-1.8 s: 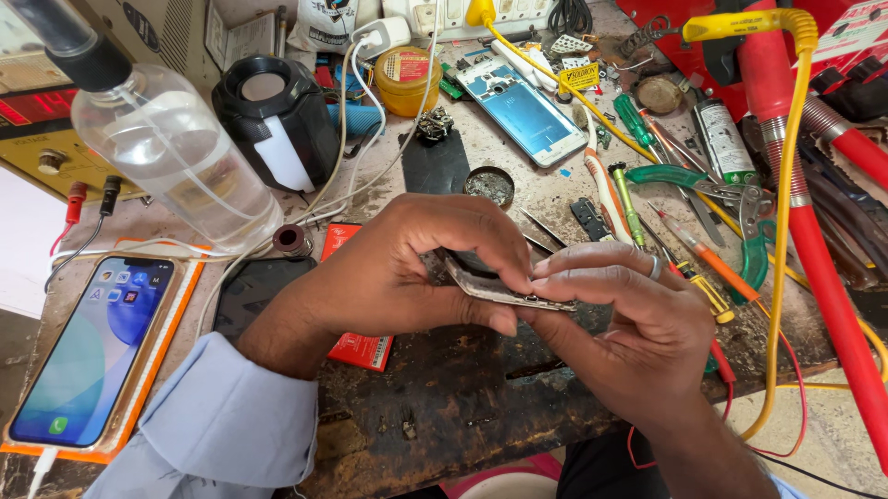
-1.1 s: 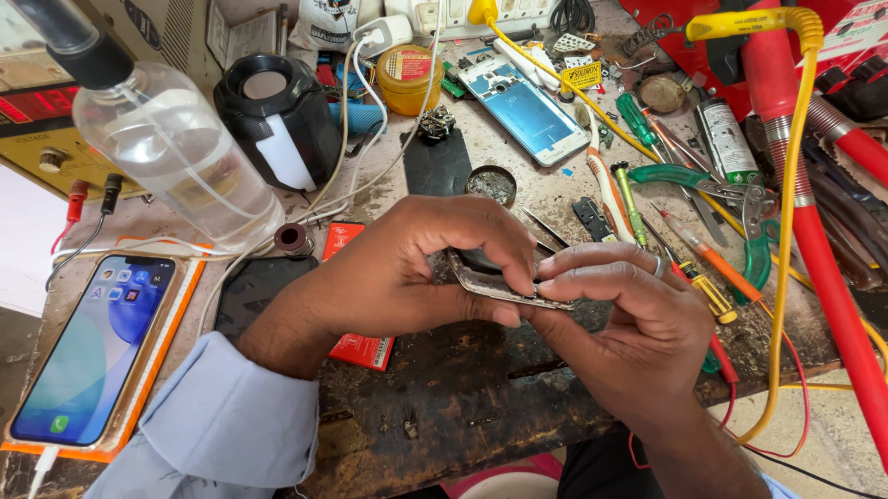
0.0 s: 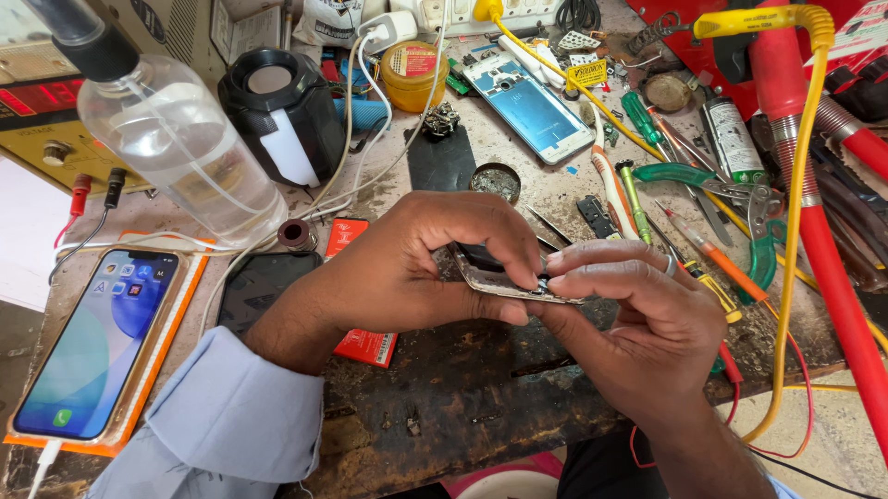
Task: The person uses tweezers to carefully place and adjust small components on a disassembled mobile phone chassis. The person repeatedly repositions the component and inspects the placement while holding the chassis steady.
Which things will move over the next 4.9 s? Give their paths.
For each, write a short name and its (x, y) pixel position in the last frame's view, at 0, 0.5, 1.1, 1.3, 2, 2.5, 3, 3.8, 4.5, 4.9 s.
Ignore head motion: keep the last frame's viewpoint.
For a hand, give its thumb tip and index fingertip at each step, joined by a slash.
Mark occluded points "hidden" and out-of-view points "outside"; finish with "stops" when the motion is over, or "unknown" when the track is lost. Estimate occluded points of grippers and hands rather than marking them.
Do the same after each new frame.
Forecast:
left hand: (520, 323)/(517, 291) (522, 319)/(515, 290) (521, 322)/(530, 265) (519, 328)/(525, 271) (515, 322)/(522, 276) (519, 321)/(524, 274) (517, 320)/(521, 273) (527, 307)/(524, 281) (522, 311)/(518, 286) (521, 311)/(516, 290)
right hand: (538, 308)/(562, 281) (539, 306)/(558, 281) (544, 322)/(552, 278) (551, 316)/(547, 283) (558, 292)/(545, 280) (561, 293)/(545, 281) (557, 316)/(541, 284) (544, 307)/(548, 274) (538, 305)/(550, 280) (536, 307)/(549, 279)

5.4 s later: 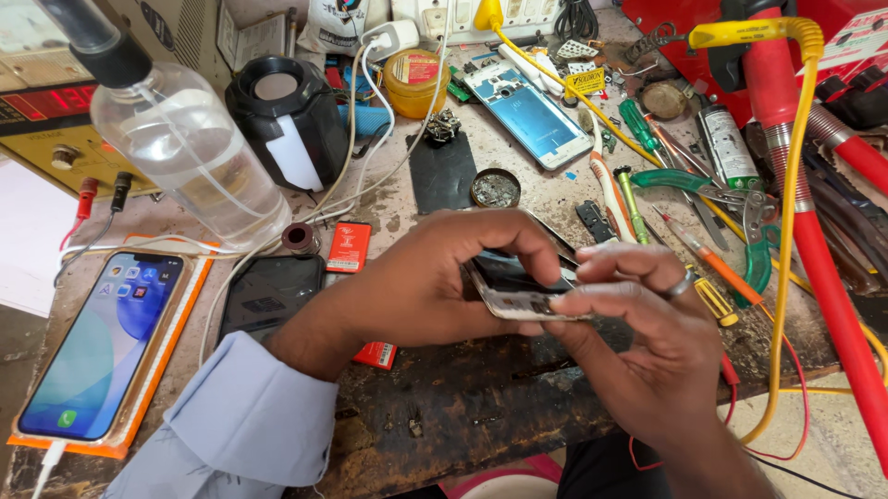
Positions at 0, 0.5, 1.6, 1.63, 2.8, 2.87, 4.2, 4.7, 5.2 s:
disassembled phone chassis: (511, 280) (520, 308) (541, 295) (543, 295) (548, 278) (549, 278) (519, 277) (516, 310) (513, 310)
left hand: (532, 335)/(545, 278) (515, 396)/(566, 283) (547, 362)/(549, 220) (550, 362)/(549, 218) (532, 333)/(537, 202) (530, 333)/(534, 203) (562, 375)/(525, 236) (522, 409)/(539, 267) (510, 411)/(537, 268)
right hand: (549, 323)/(563, 299) (557, 351)/(555, 337) (573, 296)/(609, 251) (574, 295)/(611, 250) (574, 290)/(590, 261) (573, 288)/(584, 261) (571, 311)/(553, 277) (569, 332)/(540, 314) (582, 260)/(575, 245)

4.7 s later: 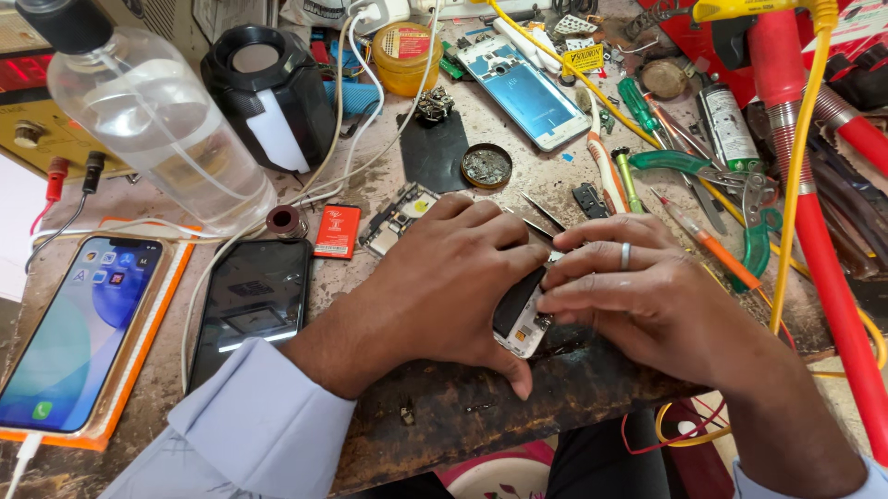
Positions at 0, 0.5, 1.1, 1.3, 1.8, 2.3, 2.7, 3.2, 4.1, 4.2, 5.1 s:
disassembled phone chassis: (515, 301) (511, 302) (505, 293) stops
small silver razor blade piece: hidden (567, 262) (567, 262) (562, 265) (555, 276) (545, 286) (535, 288) (535, 281) (525, 298) stops
left hand: (521, 403)/(538, 256) (508, 406)/(536, 257) (510, 403)/(527, 254) (527, 395)/(532, 255) (510, 389)/(518, 253) (529, 366)/(526, 244) (522, 362)/(524, 249) (522, 359)/(523, 248) stops
right hand: (569, 324)/(540, 305) (584, 250)/(577, 234) (601, 265)/(601, 249) (591, 293)/(589, 271) (563, 280)/(570, 269) (561, 294)/(560, 276) (554, 297)/(550, 280) (549, 295)/(547, 276) (540, 295)/(539, 286) stops

